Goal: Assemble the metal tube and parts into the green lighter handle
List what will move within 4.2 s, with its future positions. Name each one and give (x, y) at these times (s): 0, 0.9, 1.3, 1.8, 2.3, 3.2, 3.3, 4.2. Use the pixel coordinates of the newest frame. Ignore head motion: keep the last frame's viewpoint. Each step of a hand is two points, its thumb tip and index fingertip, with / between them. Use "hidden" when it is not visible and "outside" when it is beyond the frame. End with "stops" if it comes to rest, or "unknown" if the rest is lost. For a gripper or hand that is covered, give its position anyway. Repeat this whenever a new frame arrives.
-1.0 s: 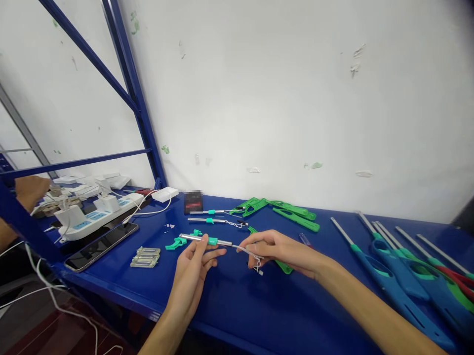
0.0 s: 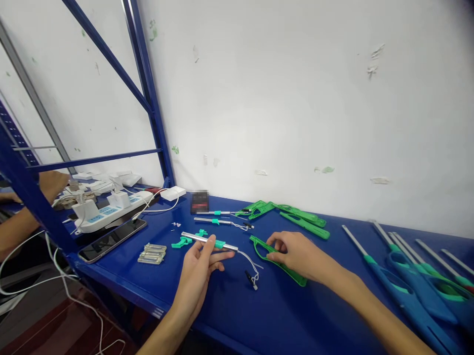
metal tube with teal collar and wires: (222, 245) (225, 248) (227, 249) (229, 250) (238, 238) (238, 258) (238, 263) (234, 268)
green lighter handle half: (280, 263) (281, 273) (277, 273) (278, 275) (281, 269) (273, 277) stops
right hand: (264, 254)/(265, 247) (246, 261)/(249, 261) (243, 261)/(248, 263) (244, 260)/(249, 261) (250, 248)/(253, 245) (251, 269)/(255, 260) (248, 271)/(253, 263) (253, 271)/(254, 263)

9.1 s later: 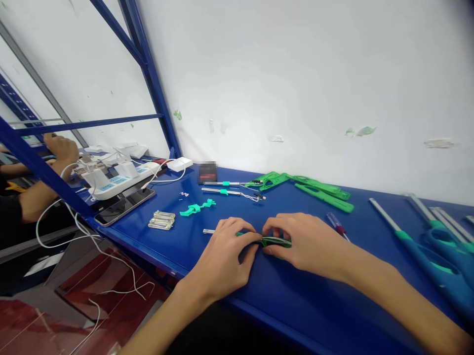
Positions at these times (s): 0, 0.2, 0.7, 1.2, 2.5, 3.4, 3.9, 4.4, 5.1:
green lighter handle half: (280, 243) (280, 242) (285, 249) (288, 246) (288, 261) (287, 263) (285, 261) (285, 259) (286, 256)
right hand: (264, 248)/(267, 237) (263, 247)/(266, 237) (266, 238)/(270, 234) (285, 252)/(284, 239) (274, 257)/(275, 249) (275, 255)/(276, 246) (272, 259)/(272, 248) (271, 254)/(275, 250) (278, 249)/(284, 247)

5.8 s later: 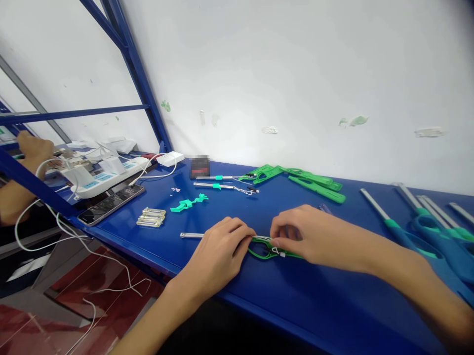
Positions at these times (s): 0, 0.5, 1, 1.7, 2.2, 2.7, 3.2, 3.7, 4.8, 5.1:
left hand: (259, 244)/(254, 236) (259, 245)/(254, 238) (260, 245)/(255, 238) (260, 244)/(255, 237) (261, 245)/(257, 236) (263, 247)/(255, 242) (264, 251)/(259, 244) (262, 252)/(261, 243) (257, 251)/(263, 243) (250, 249)/(264, 244)
right hand: (267, 244)/(276, 242) (267, 244)/(275, 241) (268, 245)/(279, 242) (271, 242)/(275, 235) (271, 241)/(274, 233) (268, 257)/(279, 246) (270, 256)/(279, 245) (270, 257)/(278, 245) (277, 248)/(279, 243) (277, 249)/(280, 243)

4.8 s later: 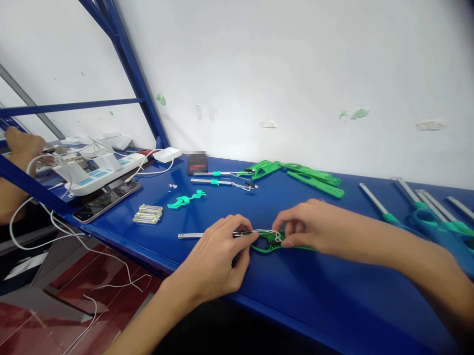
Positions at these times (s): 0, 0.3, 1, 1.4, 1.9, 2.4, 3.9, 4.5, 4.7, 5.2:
right hand: (275, 244)/(277, 238) (275, 244)/(278, 239) (276, 245)/(277, 236) (276, 244)/(277, 236) (276, 243)/(277, 236) (276, 244)/(278, 236) (272, 241)/(279, 238) (268, 232)/(272, 226) (270, 235)/(273, 230) (271, 235)/(275, 228)

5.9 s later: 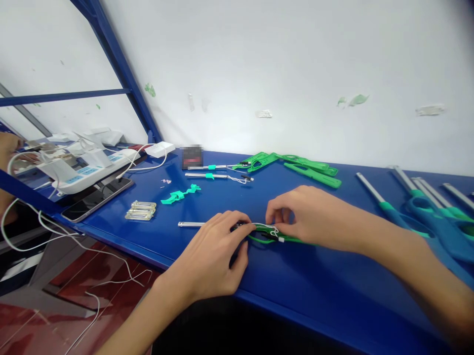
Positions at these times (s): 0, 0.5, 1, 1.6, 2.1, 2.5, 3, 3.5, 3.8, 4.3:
metal tube with teal collar and wires: (231, 226) (232, 227) (233, 230) (233, 235) stops
green lighter handle half: (278, 236) (280, 238) (286, 247) (290, 252) stops
left hand: (243, 240)/(258, 231) (248, 241)/(257, 232) (252, 240)/(260, 236) (249, 243)/(256, 245) (244, 242)/(257, 246) (250, 243)/(263, 243) (263, 253)/(266, 234) (265, 260)/(267, 238) stops
right hand: (268, 229)/(272, 223) (268, 233)/(274, 228) (271, 239)/(276, 234) (271, 247)/(279, 244) (272, 249)/(281, 247) (273, 248)/(282, 247) (273, 240)/(286, 244) (280, 237)/(283, 242) (276, 233)/(280, 243) (281, 241)/(290, 239)

